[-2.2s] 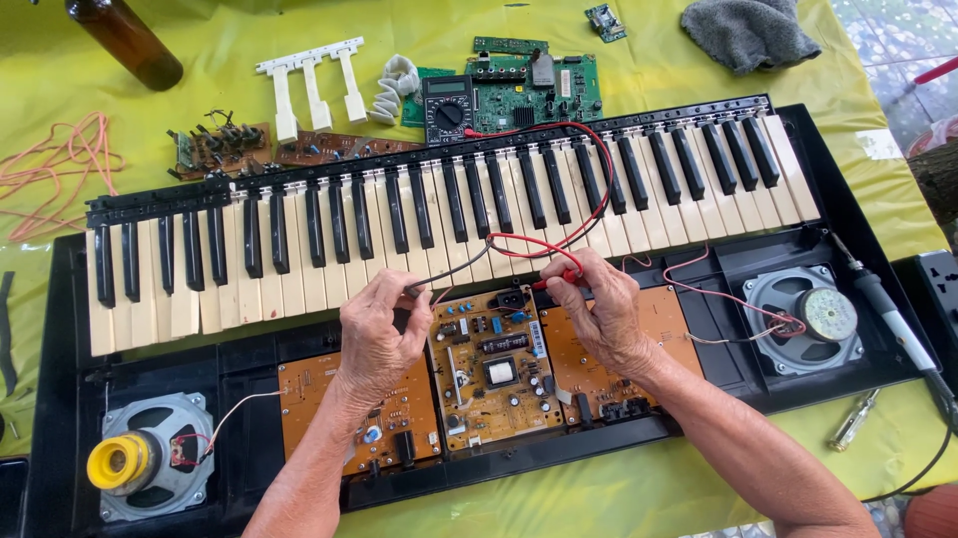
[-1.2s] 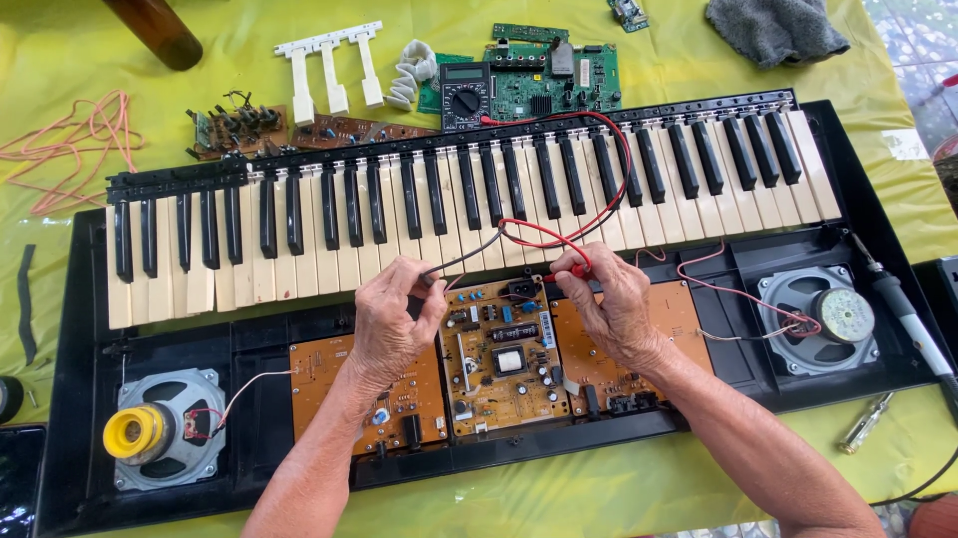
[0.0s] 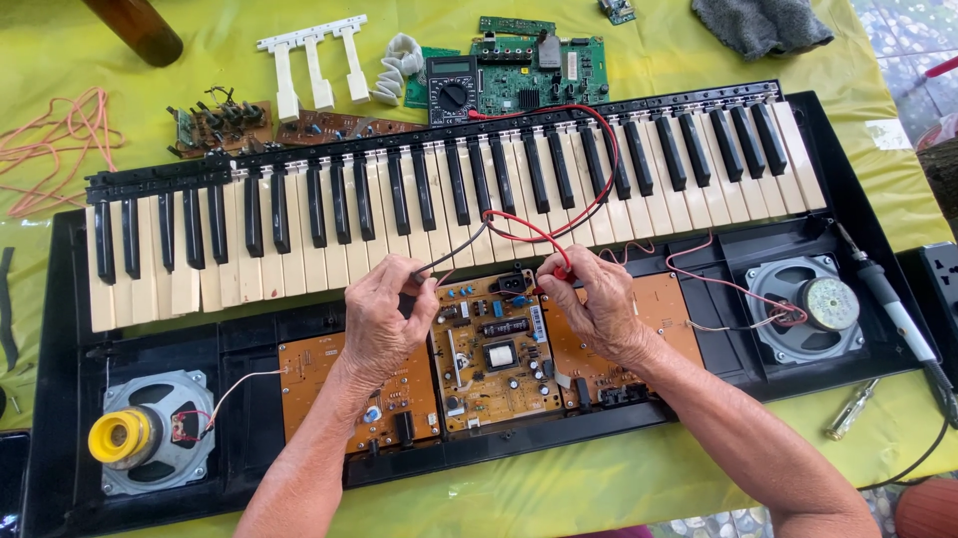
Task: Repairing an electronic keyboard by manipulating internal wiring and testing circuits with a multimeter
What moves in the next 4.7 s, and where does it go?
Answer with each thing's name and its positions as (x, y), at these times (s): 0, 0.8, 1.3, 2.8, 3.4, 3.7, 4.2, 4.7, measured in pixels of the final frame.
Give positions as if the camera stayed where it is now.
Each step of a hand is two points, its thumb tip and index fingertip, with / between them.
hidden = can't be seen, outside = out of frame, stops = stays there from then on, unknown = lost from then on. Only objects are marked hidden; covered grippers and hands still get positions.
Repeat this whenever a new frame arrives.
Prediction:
red multimeter probe: (558, 275) (553, 277) (550, 279) (551, 282) (549, 281) (551, 284) (522, 301) (502, 303)
black multimeter probe: (413, 282) (409, 281) (412, 284) (412, 288) (414, 291) (418, 294) (429, 292) (435, 292)
left hand: (430, 277)/(429, 280) (427, 274)/(426, 277) (427, 276)/(425, 281) (428, 279)/(426, 281) (432, 280)/(429, 282) (438, 286)/(436, 288) (445, 290)/(445, 293) (445, 290)/(445, 289)
right hand: (543, 274)/(541, 272) (541, 275)/(538, 271) (537, 275)/(535, 273) (538, 279)/(538, 274) (536, 281)/(536, 276) (535, 284)/(535, 279) (510, 299)/(510, 295) (496, 308)/(494, 299)

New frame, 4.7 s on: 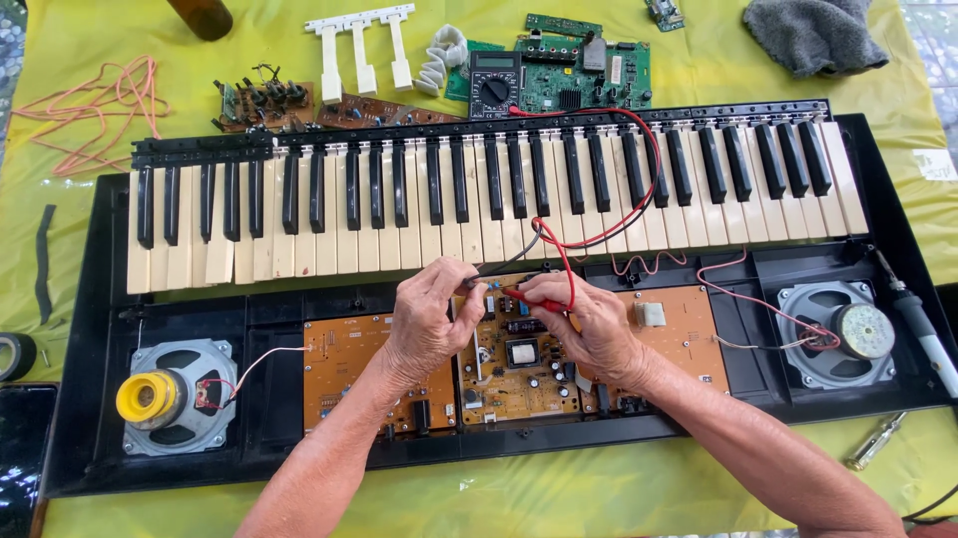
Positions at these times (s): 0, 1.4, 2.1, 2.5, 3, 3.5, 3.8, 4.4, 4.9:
red multimeter probe: (536, 300) (564, 290) (587, 282) (429, 250) (309, 326) (311, 338) stops
black multimeter probe: (469, 284) (463, 284) (456, 276) (290, 241) (138, 405) (158, 403) stops
left hand: (479, 283)/(479, 281) (475, 282)/(475, 281) (468, 272)/(469, 268) (313, 240)/(308, 240) (171, 386)/(159, 383) (183, 388)/(174, 383) (181, 391)/(170, 383) stops
right hand: (529, 305)/(528, 296) (561, 286)/(559, 281) (569, 273)/(566, 267) (414, 238)/(409, 240) (290, 346)/(290, 338) (296, 353)/(297, 348) (296, 354)/(296, 350) (299, 351)/(300, 347) (301, 347)/(300, 344)

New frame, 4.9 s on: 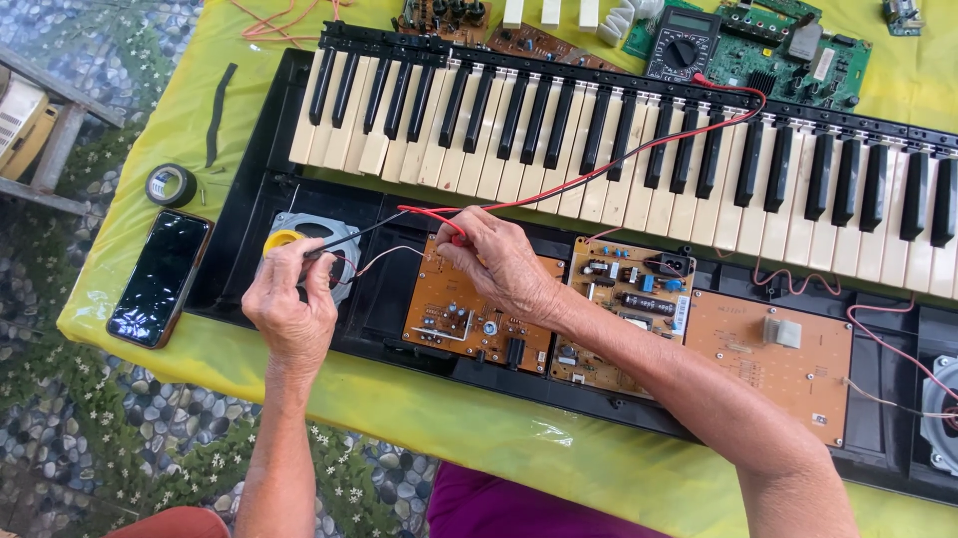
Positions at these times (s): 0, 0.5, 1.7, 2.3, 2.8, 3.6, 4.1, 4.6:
red multimeter probe: (455, 236) (453, 241) (453, 242) (456, 241) (456, 242) (460, 242) (530, 241) outside
black multimeter probe: (311, 257) (312, 259) (308, 261) (308, 253) (310, 254) (314, 257) (362, 262) (748, 289)
left hand: (328, 252)/(322, 243) (329, 252)/(325, 245) (324, 257)/(317, 248) (326, 248)/(319, 239) (329, 250)/(321, 241) (331, 253)/(323, 241) (375, 245)/(365, 252) (769, 299)/(754, 287)
right hand: (441, 245)/(441, 242) (436, 249)/(435, 244) (437, 250)/(436, 248) (442, 246)/(440, 244) (442, 247)/(439, 246) (445, 250)/(445, 247) (517, 245)/(517, 249) (942, 306)/(942, 305)

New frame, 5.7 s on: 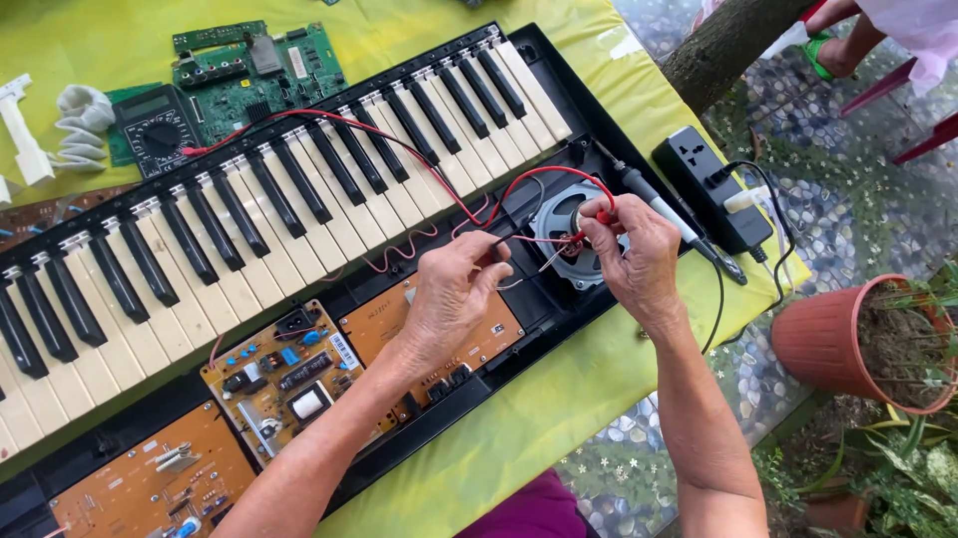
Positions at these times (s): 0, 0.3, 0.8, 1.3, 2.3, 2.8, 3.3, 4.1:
red multimeter probe: (596, 223) (591, 227) (593, 227) (597, 228) (588, 234) (578, 236) (584, 232) (579, 222)
right hand: (580, 214)/(584, 212) (575, 217)/(576, 214) (580, 217)/(581, 214) (586, 217)/(586, 214) (571, 227)/(573, 223) (563, 226)/(567, 219) (565, 221)/(568, 217) (563, 212)/(562, 212)

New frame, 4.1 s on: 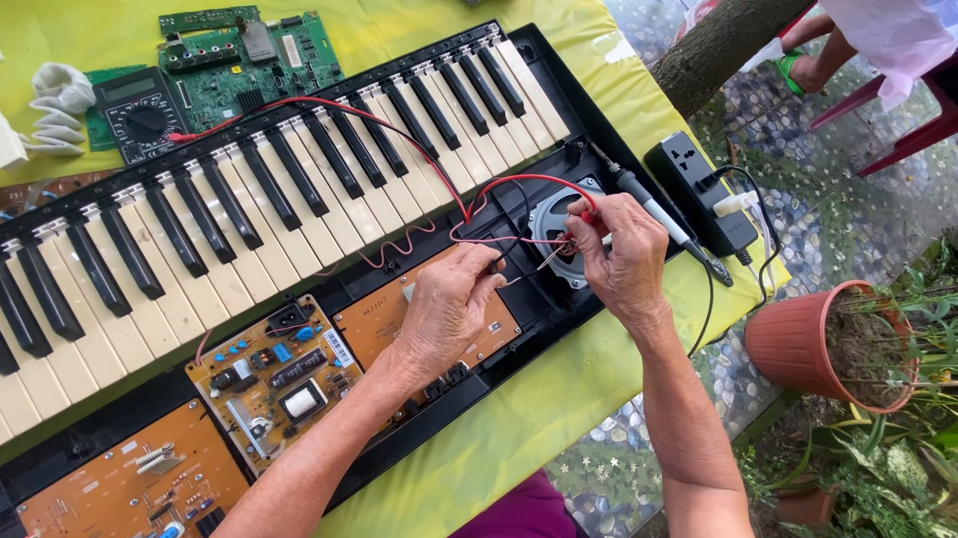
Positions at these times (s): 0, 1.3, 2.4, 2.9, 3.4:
red multimeter probe: (585, 220) (593, 223) (558, 239) (493, 100) hidden
black multimeter probe: (494, 265) (494, 263) (500, 255) (487, 172) outside
left hand: (504, 273)/(502, 265) (504, 271)/(502, 264) (516, 269)/(511, 251) (430, 227)/(431, 218) (253, 197)/(270, 200)
right hand: (569, 210)/(568, 210) (581, 211)/(579, 213) (541, 238)/(538, 227) (478, 116)/(460, 122) outside

